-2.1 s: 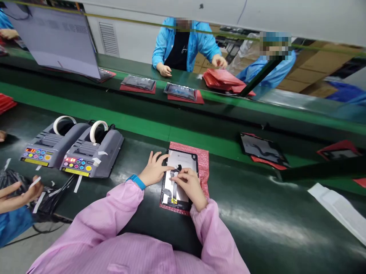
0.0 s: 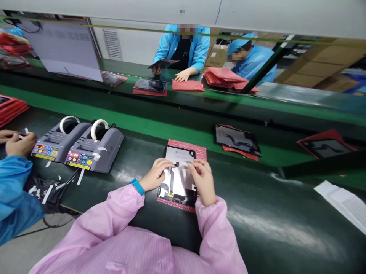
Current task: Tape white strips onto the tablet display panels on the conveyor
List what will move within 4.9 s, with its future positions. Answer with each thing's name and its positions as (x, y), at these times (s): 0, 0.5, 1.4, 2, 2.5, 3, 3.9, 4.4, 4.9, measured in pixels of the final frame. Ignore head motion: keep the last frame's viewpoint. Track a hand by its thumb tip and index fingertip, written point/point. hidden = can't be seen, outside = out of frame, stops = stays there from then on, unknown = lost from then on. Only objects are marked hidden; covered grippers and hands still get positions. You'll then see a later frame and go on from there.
tablet display panel: (237, 140) (237, 140) (237, 140) (209, 129) (208, 164) (199, 192) (184, 173) stops
red bubble wrap bag: (238, 145) (238, 145) (238, 145) (208, 136) (189, 167) (186, 171) (186, 178) stops
left hand: (165, 174)/(175, 169) (172, 161)/(179, 159) (172, 167)/(177, 160) (179, 167)/(182, 162) (197, 155)/(198, 156) (174, 158)/(177, 155) (91, 184)/(94, 182) (71, 179)/(83, 180) (79, 178)/(84, 182)
right hand: (188, 165)/(187, 167) (183, 163)/(184, 167) (180, 158)/(186, 157) (217, 144)/(214, 141) (199, 183)/(192, 172) (213, 190)/(208, 185) (203, 170)/(207, 167) (205, 173)/(205, 172) (205, 173)/(206, 172)

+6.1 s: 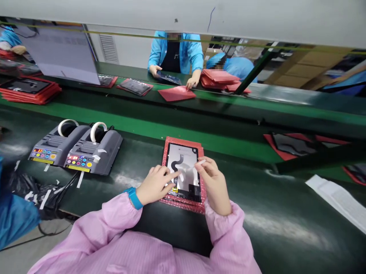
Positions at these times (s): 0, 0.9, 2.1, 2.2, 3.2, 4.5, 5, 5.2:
tablet display panel: (293, 145) (293, 145) (293, 145) (293, 145) (293, 145) (293, 145) (209, 119) (194, 126)
red bubble wrap bag: (287, 149) (287, 149) (287, 149) (287, 149) (287, 149) (287, 149) (205, 117) (155, 109)
white tape strip: (178, 174) (174, 167) hidden hidden hidden hidden hidden hidden
white tape strip: (199, 164) hidden (182, 159) (182, 159) (181, 160) hidden hidden hidden
left hand: (175, 186)/(181, 174) (176, 189)/(177, 184) (182, 171)/(183, 163) (182, 171)/(183, 163) (181, 172)/(183, 164) (146, 141)/(146, 138) (157, 145)/(160, 143) (171, 154)/(167, 140)
right hand: (195, 165)/(194, 168) (173, 163)/(174, 166) (187, 156)/(189, 161) (184, 156)/(186, 160) (193, 158)/(200, 157) (190, 119)/(191, 118) (206, 128)/(205, 127) (183, 130)/(182, 130)

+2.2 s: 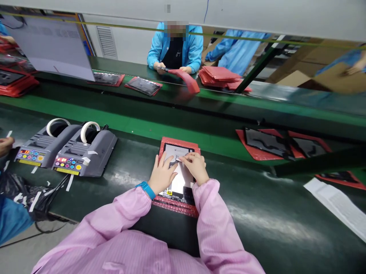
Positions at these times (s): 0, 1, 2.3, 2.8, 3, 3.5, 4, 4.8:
tablet display panel: (267, 142) (267, 142) (267, 142) (202, 120) (186, 128) (137, 148) (183, 190) (154, 188)
red bubble wrap bag: (261, 145) (261, 145) (261, 145) (201, 119) (147, 111) (150, 161) (159, 171) (159, 187)
left hand: (177, 173)/(179, 164) (177, 173)/(179, 165) (142, 141)/(142, 137) (152, 145)/(155, 143) (166, 155)/(163, 140) (157, 149)/(160, 146) (152, 152)/(149, 147) (127, 165)/(127, 160)
right hand: (180, 157)/(182, 162) (189, 160)/(197, 158) (188, 119)/(189, 118) (204, 128)/(203, 127) (179, 130)/(178, 131) (175, 149)/(181, 147) (207, 186)/(206, 184) (174, 179)/(174, 177)

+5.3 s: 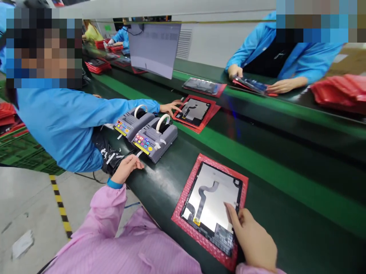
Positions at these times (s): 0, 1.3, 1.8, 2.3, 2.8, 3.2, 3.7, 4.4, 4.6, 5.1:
white tape strip: (138, 155) (221, 199) (207, 193) (205, 189) (206, 189) (206, 189) hidden hidden hidden hidden
white tape strip: hidden (238, 199) hidden hidden hidden (215, 178) (230, 187) (214, 184) stops
left hand: (137, 157)/(138, 162) (200, 203)/(215, 198) (205, 238)/(217, 234) (206, 233)/(216, 231) (203, 233)/(218, 230) (203, 216)/(213, 205) (201, 193)/(213, 187) (209, 197)/(218, 190) stops
right hand: (229, 206)/(240, 226) (245, 200)/(240, 205) (205, 190)/(206, 195) (204, 186)/(205, 192) (202, 188)/(207, 189) (217, 176)/(217, 176) (238, 188)/(233, 192) (219, 182)/(219, 187) (219, 181)/(219, 187) (223, 187)/(238, 194)

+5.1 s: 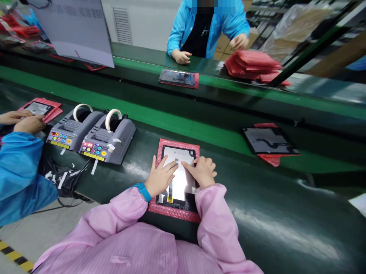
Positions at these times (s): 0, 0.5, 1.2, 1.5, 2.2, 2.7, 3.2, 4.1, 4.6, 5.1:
tablet display panel: (177, 178) (181, 179) (185, 110) (163, 107) stops
tablet display panel: (271, 142) (271, 142) (271, 142) (236, 122) (198, 98) (164, 151) (171, 169) (274, 213) (264, 209) (222, 198)
red bubble wrap bag: (176, 181) (179, 183) (183, 113) (161, 109) stops
red bubble wrap bag: (270, 148) (270, 148) (270, 148) (237, 131) (200, 115) (173, 142) (167, 143) (194, 197) (194, 197) (184, 190)
left hand: (174, 175)/(179, 166) (177, 173)/(183, 166) (160, 149)/(164, 141) (160, 149)/(165, 143) (172, 158)/(177, 155) (160, 150)/(171, 149) (159, 151)/(162, 145) (151, 152)/(148, 146) (175, 193)/(181, 184) (177, 177)/(184, 168)
right hand: (183, 161)/(194, 162) (194, 175)/(191, 174) (206, 114)/(210, 114) (258, 140)/(251, 136) (216, 125)/(218, 121) (173, 167)/(164, 163) (201, 169)/(206, 161) (274, 213)/(266, 207) (274, 213)/(264, 204) (241, 198)/(234, 192)

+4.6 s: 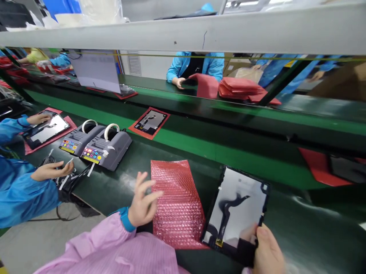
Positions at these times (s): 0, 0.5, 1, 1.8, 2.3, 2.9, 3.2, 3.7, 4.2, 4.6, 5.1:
tablet display panel: (237, 215) (199, 202) (171, 189) stops
red bubble wrap bag: (176, 203) (168, 197) stops
white tape strip: (91, 170) (91, 170) (91, 170) (92, 167) (65, 160) (159, 201) (158, 182) (163, 181) (164, 182) (162, 181) hidden
white tape strip: hidden hidden hidden hidden (70, 157) (164, 205) (172, 182) (172, 176) (173, 171) (174, 168) (162, 179)
left hand: (156, 195)/(161, 186) (162, 183)/(169, 175) (137, 174)/(143, 169) (86, 170)/(96, 176) (69, 153)/(68, 159) (160, 205)/(162, 209) (153, 191)/(159, 186) (151, 192)/(160, 183) (156, 198)/(166, 189) (156, 196)/(164, 189) (154, 183)/(163, 181)
right hand: (258, 227)/(253, 220) (221, 207)/(219, 204) (189, 191)/(187, 192) (207, 193)/(211, 190) unknown

